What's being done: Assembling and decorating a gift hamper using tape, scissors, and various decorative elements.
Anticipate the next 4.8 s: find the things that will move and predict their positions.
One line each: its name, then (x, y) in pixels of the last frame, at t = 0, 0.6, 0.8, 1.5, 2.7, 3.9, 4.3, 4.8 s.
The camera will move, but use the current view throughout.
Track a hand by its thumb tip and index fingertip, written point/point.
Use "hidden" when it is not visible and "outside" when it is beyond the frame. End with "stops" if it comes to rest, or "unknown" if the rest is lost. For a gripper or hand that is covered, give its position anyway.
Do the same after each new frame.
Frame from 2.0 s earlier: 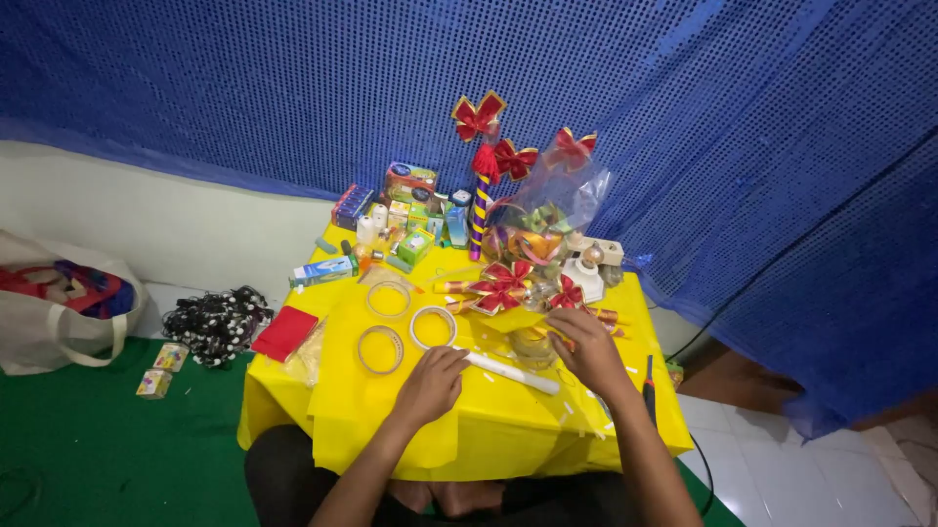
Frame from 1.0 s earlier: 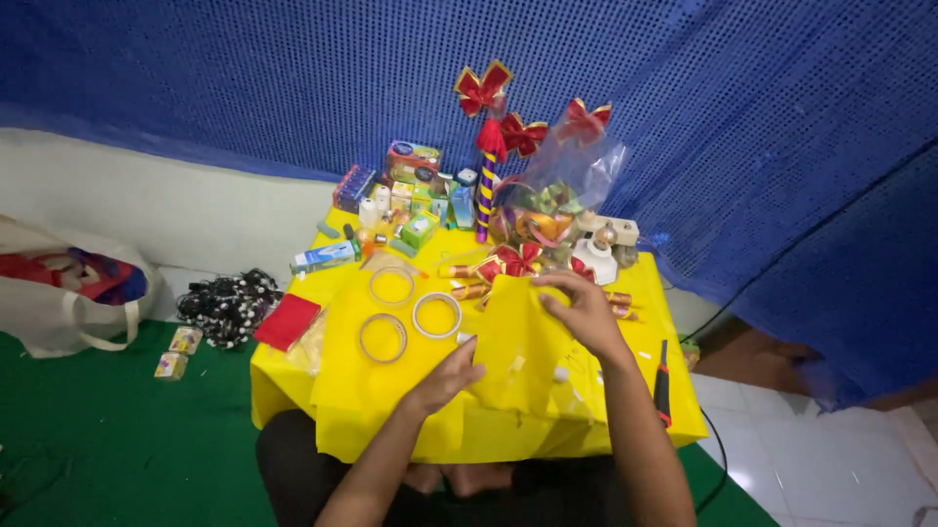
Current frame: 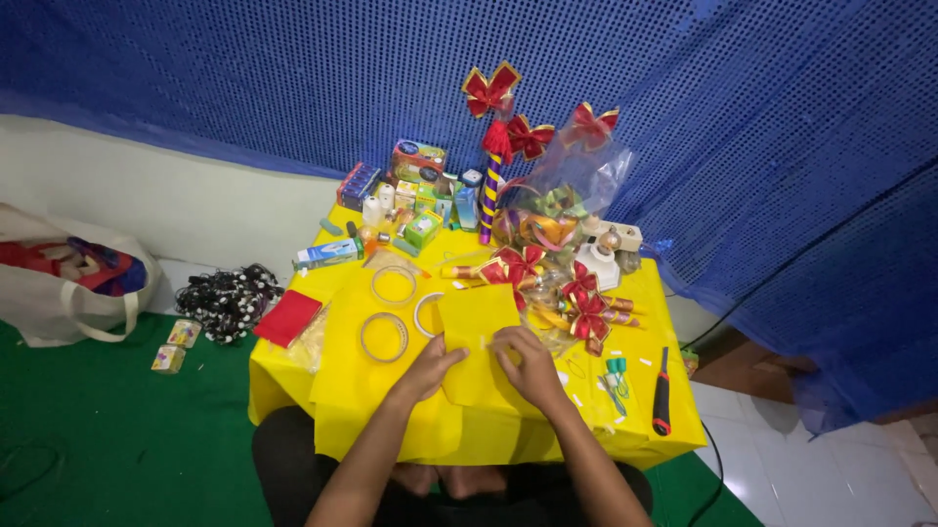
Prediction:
small yellow fabric sheet: (482, 344) (478, 343) (473, 343) (476, 387) (468, 373) (406, 316) (449, 321) (385, 324)
white tube: (519, 362) (519, 362) (519, 362) hidden hidden (526, 328) (542, 372) (505, 351)
left hand: (465, 353)/(470, 335) (457, 349)/(460, 328) (456, 348)/(457, 325) (449, 381)/(463, 356) (417, 365)/(421, 347) (367, 305)/(380, 294) (395, 320)/(408, 311) (339, 328)/(355, 315)
right hand: (501, 351)/(493, 346) (580, 331)/(577, 329) (611, 350)/(603, 337) (527, 366)/(518, 369) (524, 377)/(522, 357) (546, 363)/(542, 343) (519, 393)/(526, 395) (506, 388)/(511, 376)

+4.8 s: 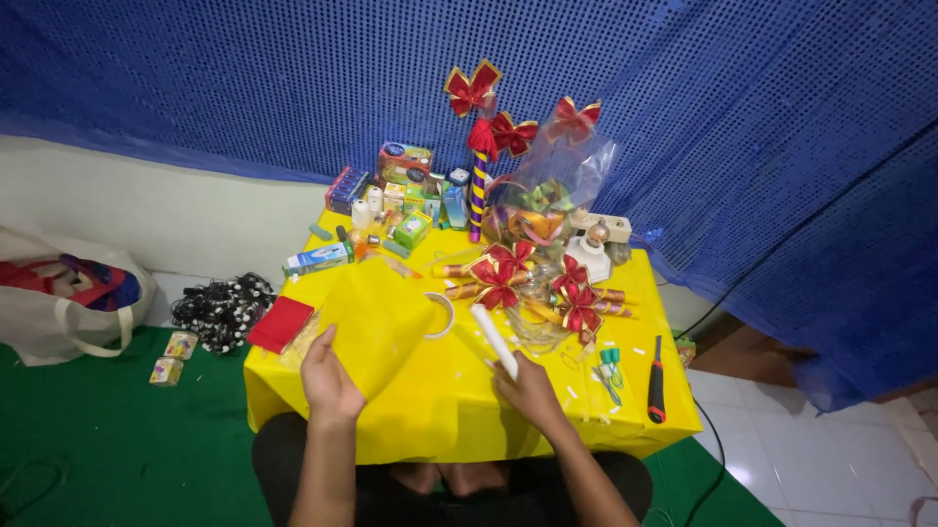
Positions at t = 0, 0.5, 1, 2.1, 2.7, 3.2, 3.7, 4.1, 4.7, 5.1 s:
small yellow fabric sheet: (375, 322) (364, 329) (368, 325) (358, 322) (391, 317) (411, 313) (488, 356) (473, 404) (510, 354) (463, 365)
white tube: (498, 346) (511, 312) (500, 324) (470, 331) (629, 307) (643, 311) (544, 346) (532, 345) (599, 313) (468, 413)
left hand: (329, 328)/(345, 314) (313, 332)/(330, 315) (317, 329)/(335, 313) (309, 330)/(326, 311) (338, 317)/(359, 301) (361, 305)/(385, 292) (488, 406)/(492, 356) (527, 474)/(531, 460) (496, 456)/(495, 431) (443, 386)/(458, 383)
right hand: (500, 382)/(505, 370) (514, 345)/(520, 335) (497, 365)/(500, 356) (486, 359)/(489, 345) (626, 340)/(632, 334) (639, 345)/(649, 345) (560, 346)/(524, 347) (534, 400)/(534, 384) (556, 359)/(574, 351) (473, 453)/(472, 400)

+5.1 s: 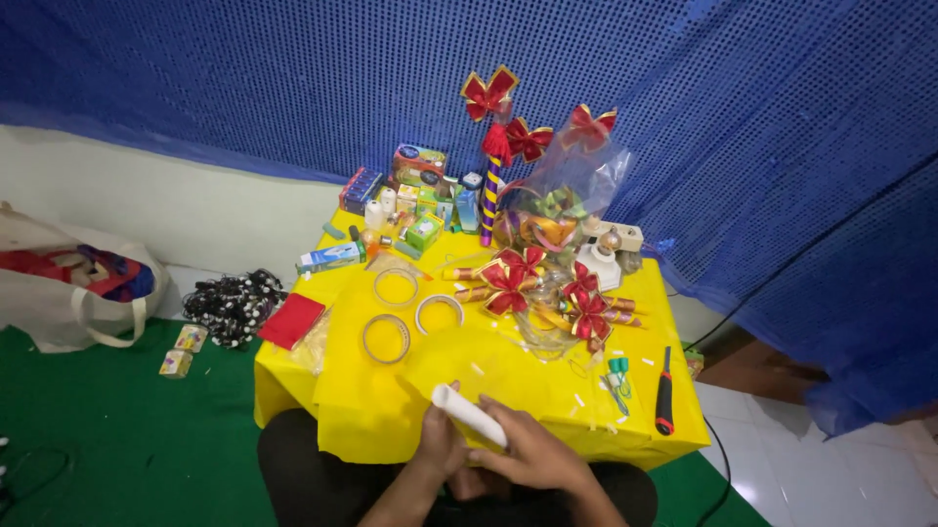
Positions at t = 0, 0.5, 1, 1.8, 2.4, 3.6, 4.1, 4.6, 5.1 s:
small yellow fabric sheet: (469, 370) (469, 383) (410, 366) (450, 387) (442, 391) (451, 398) (457, 404) stops
white tube: (475, 419) (561, 377) (511, 375) (522, 356) stops
left hand: (448, 391)/(463, 388) (449, 392)/(465, 377) (399, 375)/(409, 357) (460, 406)/(461, 389) (468, 417)/(462, 396) (480, 421)/(471, 408) stops
right hand: (479, 460)/(478, 406) (525, 404)/(546, 411) (527, 391)/(527, 374) (479, 403)/(484, 385) (489, 416)/(493, 391) (493, 410)/(500, 406) (501, 418)/(511, 411) (506, 422)/(513, 408) (501, 421)/(504, 412)

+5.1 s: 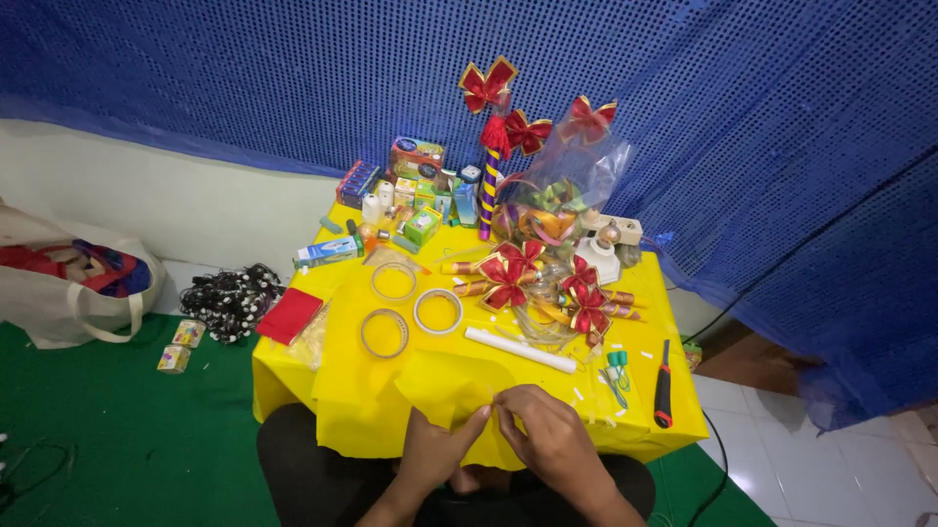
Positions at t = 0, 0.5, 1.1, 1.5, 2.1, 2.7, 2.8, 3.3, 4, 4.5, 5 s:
small yellow fabric sheet: (457, 398) (460, 399) (461, 400) (462, 399) (467, 404) (464, 399) (464, 399) (465, 404) (467, 404) (466, 402) (471, 414)
left hand: (484, 415)/(475, 398) (485, 414)/(472, 401) (487, 414)/(476, 392) (487, 414)/(474, 399) (481, 420)/(476, 400) (485, 415)/(448, 415) (485, 415)/(454, 408) (485, 418)/(458, 410) (487, 416)/(476, 395) (486, 414)/(457, 410) (488, 424)/(461, 412)
right hand: (499, 413)/(503, 404) (495, 410)/(502, 400) (507, 411)/(515, 403) (502, 412)/(509, 407) (520, 402)/(544, 399) (500, 415)/(506, 408) (501, 414)/(505, 408) (498, 415)/(518, 415) (505, 416)/(514, 408) (502, 411)/(509, 410) (500, 421)/(512, 417)

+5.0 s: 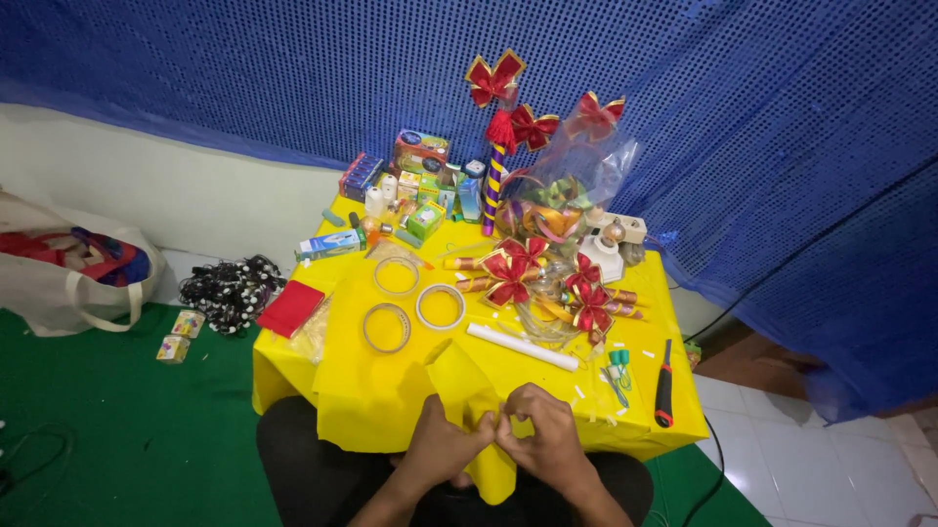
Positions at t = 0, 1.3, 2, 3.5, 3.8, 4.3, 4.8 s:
small yellow fabric sheet: (472, 410) (471, 407) (463, 410) (476, 412) (475, 375) (470, 356) (470, 355)
left hand: (489, 421)/(462, 408) (484, 417)/(471, 405) (490, 428)/(474, 405) (489, 418)/(476, 396) (477, 363)/(464, 329) (474, 349)/(463, 321) (477, 348)/(464, 319)
right hand: (501, 418)/(513, 414) (505, 415)/(518, 402) (510, 417)/(530, 409) (569, 368)/(590, 360) (574, 349)/(585, 343) (586, 359)/(598, 354) (573, 362)/(593, 355)

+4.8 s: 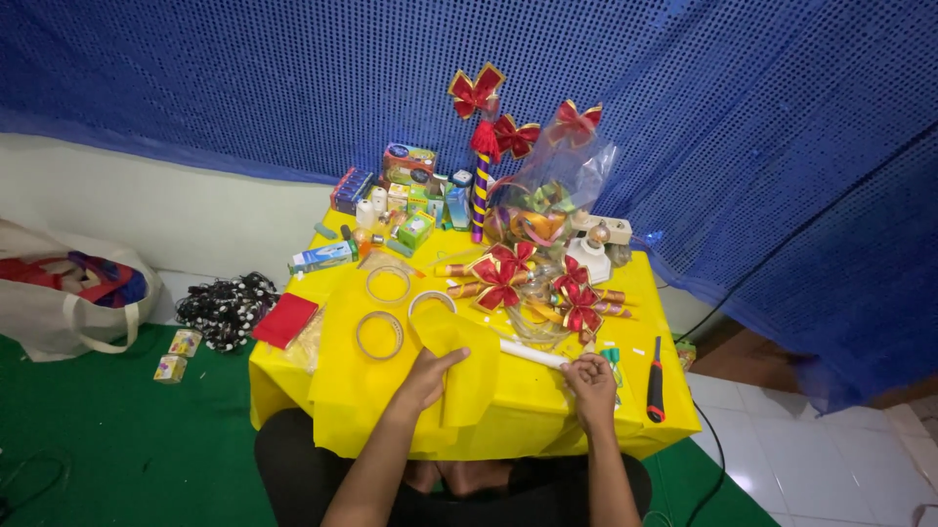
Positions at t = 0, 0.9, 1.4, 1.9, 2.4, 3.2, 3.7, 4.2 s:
small yellow fabric sheet: (463, 362) (463, 361) (463, 364) (463, 363) (459, 355) (490, 377) stops
white tube: (517, 348) (517, 348) (517, 348) (516, 349) (551, 322) (555, 340) (520, 331) (515, 363)
left hand: (469, 354)/(455, 327) (469, 353)/(453, 326) (468, 355)/(453, 328) (464, 350)/(453, 328) (439, 336)/(446, 330) (461, 378)/(463, 351) (433, 347)/(443, 336) (423, 337)/(434, 330)
right hand: (565, 364)/(584, 356) (606, 326)/(612, 312) (620, 337)/(617, 320) (537, 366)/(536, 348) (575, 359)/(572, 339) (532, 372)/(547, 363) (541, 350)/(541, 332) (524, 379)/(533, 369)

